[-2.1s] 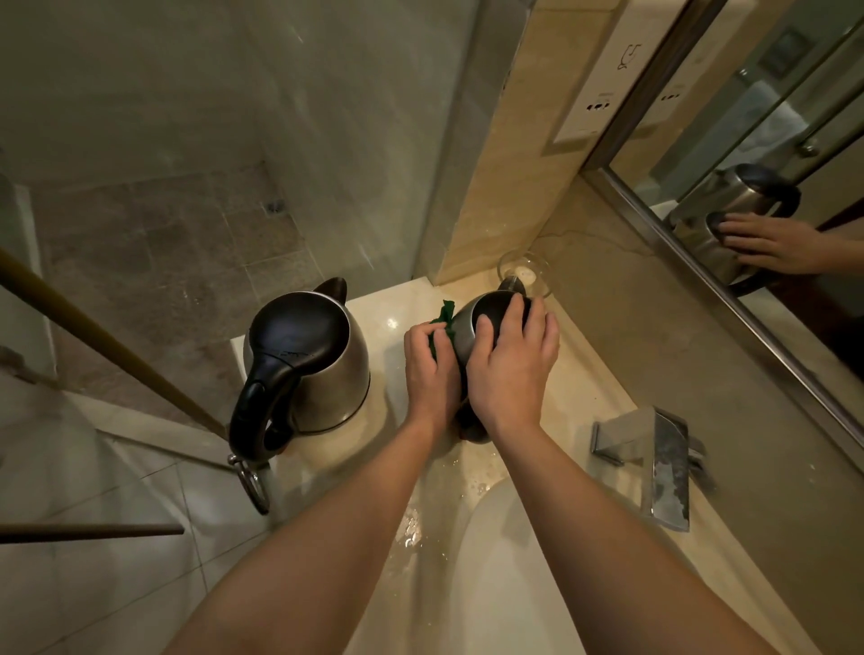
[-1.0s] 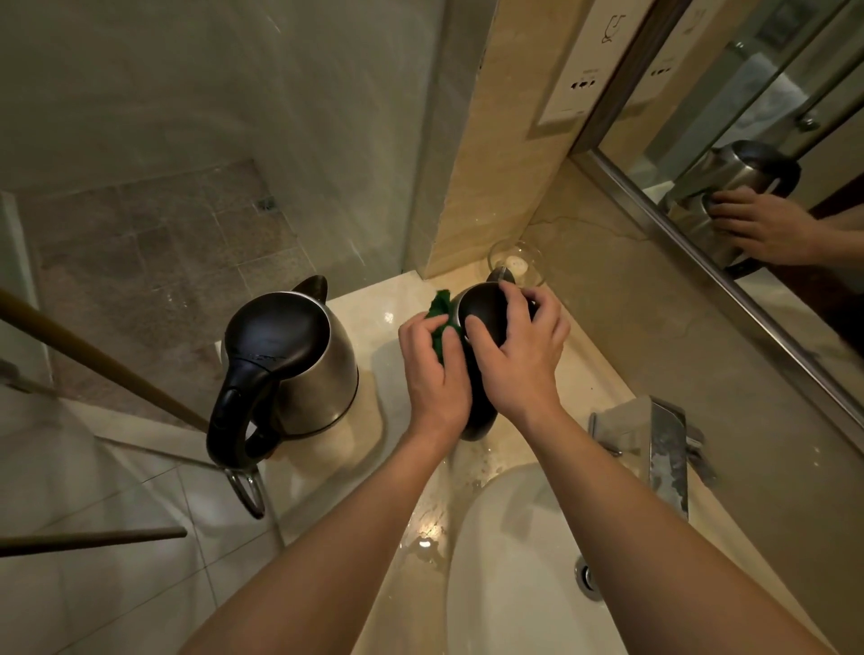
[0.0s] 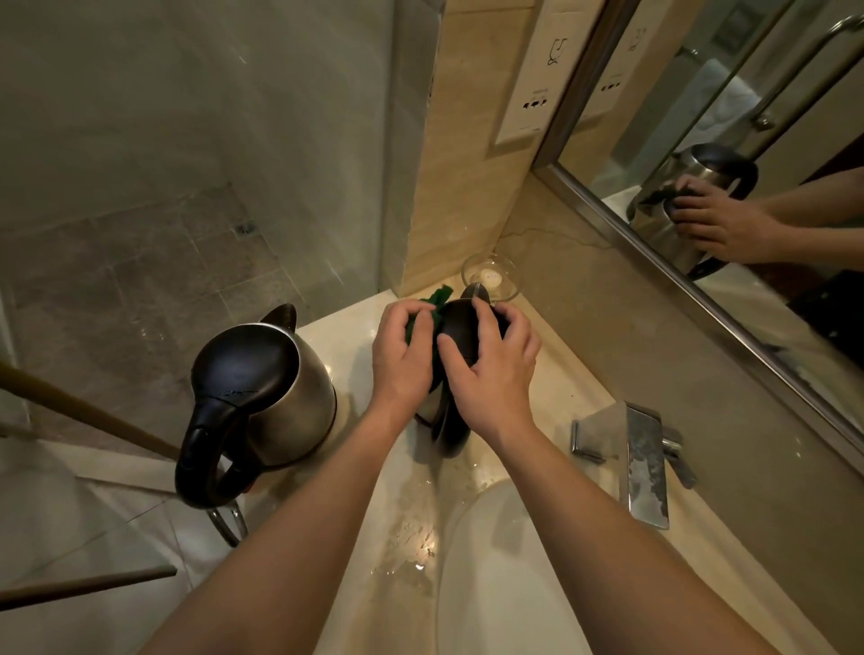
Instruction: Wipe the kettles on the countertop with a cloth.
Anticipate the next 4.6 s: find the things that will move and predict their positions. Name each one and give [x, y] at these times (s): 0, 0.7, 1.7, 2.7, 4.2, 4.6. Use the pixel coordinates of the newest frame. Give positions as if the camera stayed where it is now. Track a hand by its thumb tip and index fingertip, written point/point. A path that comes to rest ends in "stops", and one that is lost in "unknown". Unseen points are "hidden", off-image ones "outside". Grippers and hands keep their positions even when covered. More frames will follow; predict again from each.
green cloth: [428, 309] [423, 336] [482, 320] [500, 355] [489, 369] [509, 349]
left hand: [422, 312]/[435, 308] [412, 319]/[425, 320] [468, 277]/[496, 286] [493, 305]/[460, 315] [480, 285]/[451, 292] [481, 286]/[453, 294]
right hand: [445, 335]/[476, 297] [446, 335]/[477, 297] [457, 344]/[476, 300] [512, 346]/[530, 330] [515, 340]/[500, 327] [510, 363]/[510, 342]

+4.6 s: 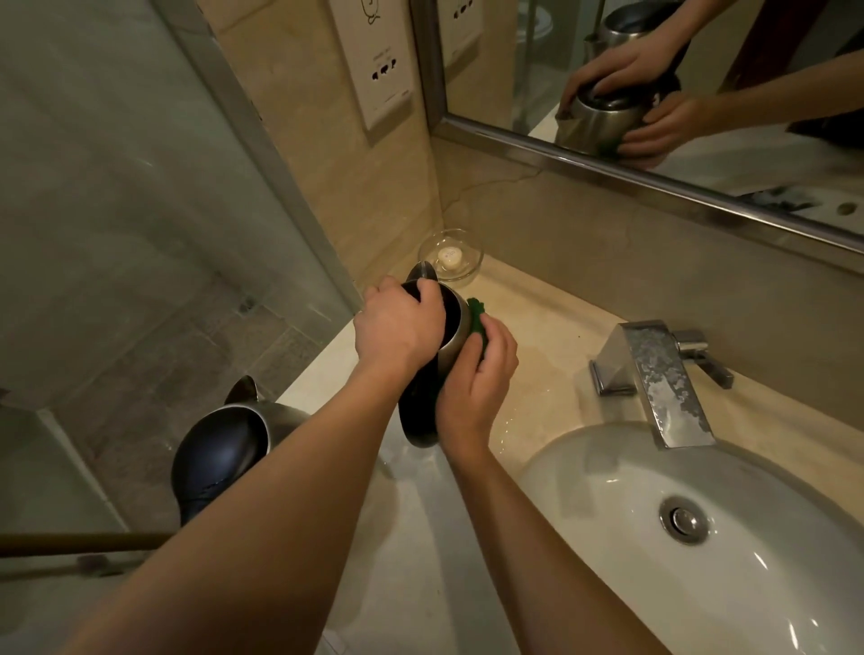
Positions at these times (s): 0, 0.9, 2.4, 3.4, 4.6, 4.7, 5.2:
green cloth: [475, 324] [477, 330] [448, 325] [501, 424] hidden hidden hidden
steel kettle with black lid and handle: [432, 348] [436, 346] [419, 339] [407, 330] [408, 346] stops
left hand: [418, 276]/[402, 293] [418, 276]/[401, 295] [400, 265]/[390, 281] [459, 364]/[441, 330] unknown
right hand: [479, 338]/[476, 316] [490, 343]/[483, 324] [470, 308]/[459, 298] [483, 381]/[497, 400] unknown

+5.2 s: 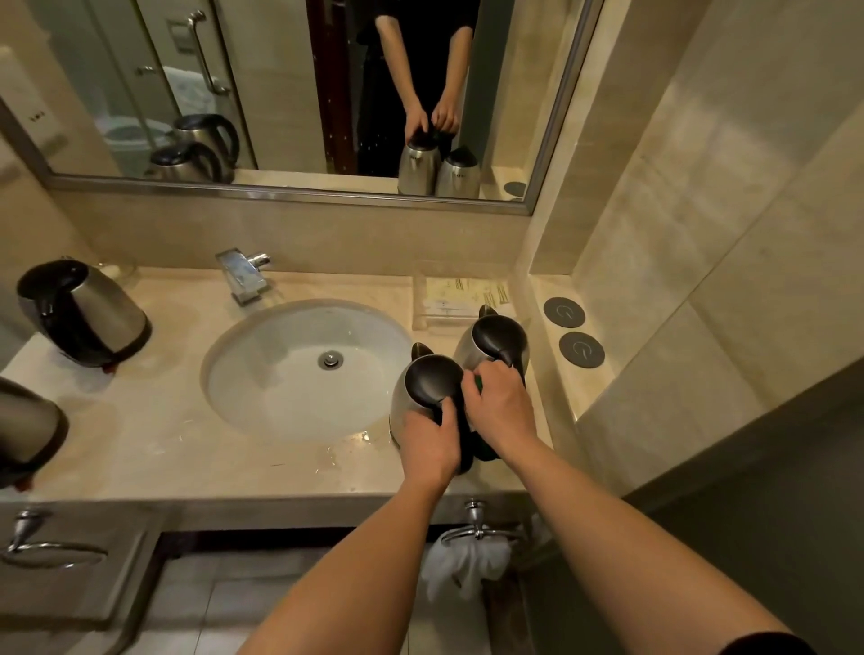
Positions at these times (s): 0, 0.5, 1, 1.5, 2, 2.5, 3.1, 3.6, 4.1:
green cloth: [481, 412] [493, 438] [468, 432] [454, 426] [302, 395] [123, 388] [125, 364] [112, 362] [145, 405]
steel kettle with black lid and handle: [428, 402] [429, 405] [417, 412] [406, 410] [245, 374] [76, 401] [67, 395] [87, 406] [100, 402]
left hand: [444, 398]/[453, 429] [448, 399]/[476, 437] [419, 399]/[419, 448] [406, 389]/[418, 441] [233, 349]/[258, 403] [51, 377]/[97, 428] [47, 373]/[55, 423] [63, 345]/[35, 357] [69, 342]/[38, 351]
right hand: [469, 370]/[475, 389] [477, 380]/[483, 399] [451, 369]/[456, 383] [438, 370]/[445, 389] [285, 344]/[296, 367] [104, 336]/[116, 357] [111, 346]/[116, 356] [108, 366]/[118, 352] [157, 376]/[152, 369]

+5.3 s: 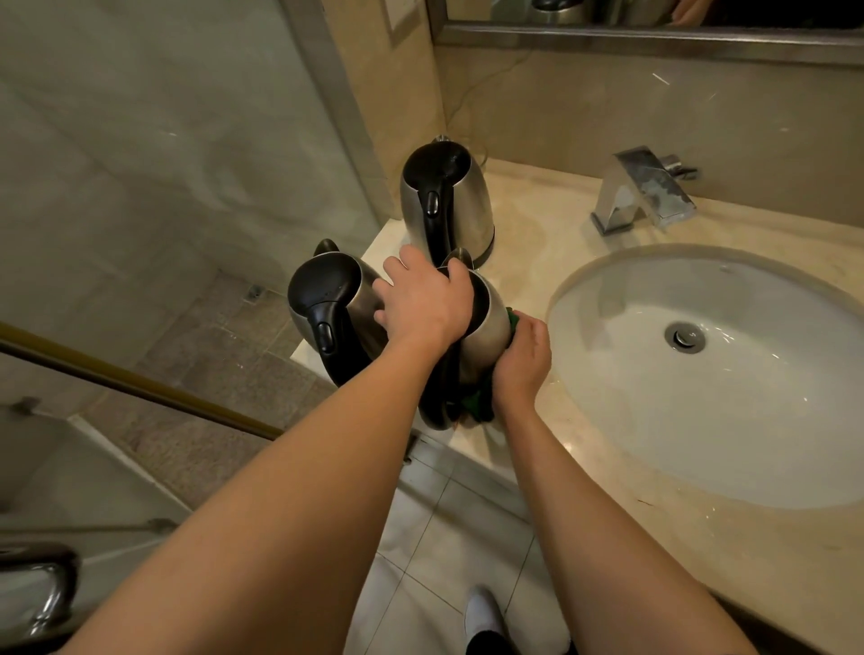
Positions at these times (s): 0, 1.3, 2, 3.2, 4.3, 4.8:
green cloth: [497, 362] [499, 293] [495, 308] [496, 341] [470, 293] [441, 298]
steel kettle with black lid and handle: [466, 338] [462, 335] [464, 337] [465, 337] [455, 346] [449, 343]
left hand: [452, 256]/[415, 259] [448, 257]/[415, 259] [449, 256]/[415, 259] [449, 258]/[416, 265] [476, 267]/[465, 261] [402, 272]/[400, 249]
right hand: [525, 321]/[507, 313] [514, 306]/[502, 290] [504, 272]/[483, 275] [523, 307]/[509, 302] [482, 269]/[471, 291] [461, 270]/[457, 273]

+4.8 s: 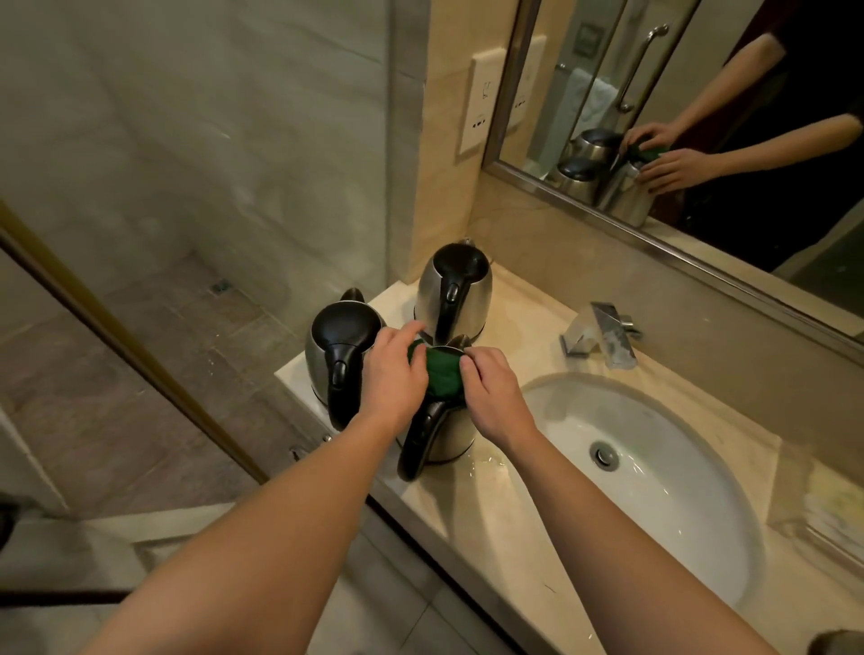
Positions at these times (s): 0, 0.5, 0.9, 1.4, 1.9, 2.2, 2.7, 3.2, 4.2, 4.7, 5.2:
green cloth: [443, 371] [444, 369] [432, 371] [441, 362] [436, 362] [425, 397] [459, 358] [442, 374] [430, 390] [447, 407] [432, 396]
steel kettle with black lid and handle: [437, 409] [446, 409] [473, 413] stops
left hand: [420, 342]/[422, 322] [465, 368]/[432, 349] [430, 376]/[431, 349] [458, 348]/[460, 349] [456, 352]/[460, 350] [429, 386]/[436, 383] [454, 344]/[470, 345] [431, 362]/[447, 370] [430, 374]/[439, 384] [446, 402]/[445, 391] [430, 383]/[437, 386]
right hand: [466, 356]/[459, 355] [481, 356]/[471, 350] [500, 355]/[485, 370] [481, 355]/[491, 354] [464, 353]/[491, 334] [465, 355]/[488, 336] [482, 351]/[485, 337] stops

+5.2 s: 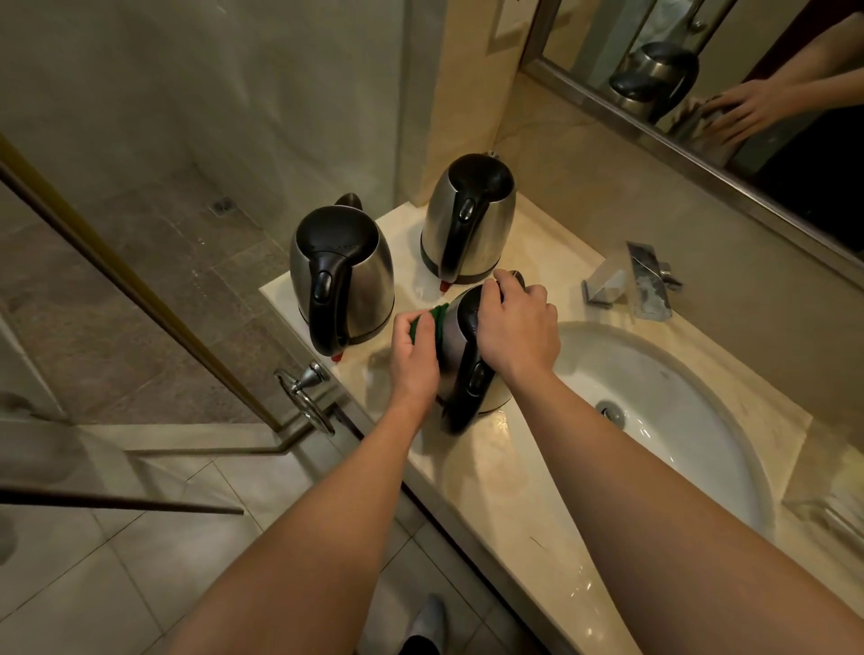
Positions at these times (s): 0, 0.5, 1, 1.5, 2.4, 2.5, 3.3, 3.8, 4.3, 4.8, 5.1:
green cloth: [431, 327] [430, 364] [456, 289] [441, 310] [456, 294] [449, 303] [458, 283] [429, 315] [610, 311] outside outside
left hand: [430, 312]/[437, 316] [438, 370]/[431, 359] [461, 272]/[469, 283] [441, 289]/[449, 302] [458, 276]/[461, 291] [446, 286]/[449, 302] [463, 264]/[469, 281] [435, 294]/[438, 312] [645, 306]/[634, 318] outside outside
right hand: [497, 278]/[500, 267] [499, 280]/[502, 268] [499, 280]/[500, 268] [498, 281]/[500, 267] [499, 280]/[500, 268] [499, 279]/[500, 267] [504, 281]/[503, 268] [501, 287]/[511, 271] [691, 413]/[721, 389] outside outside

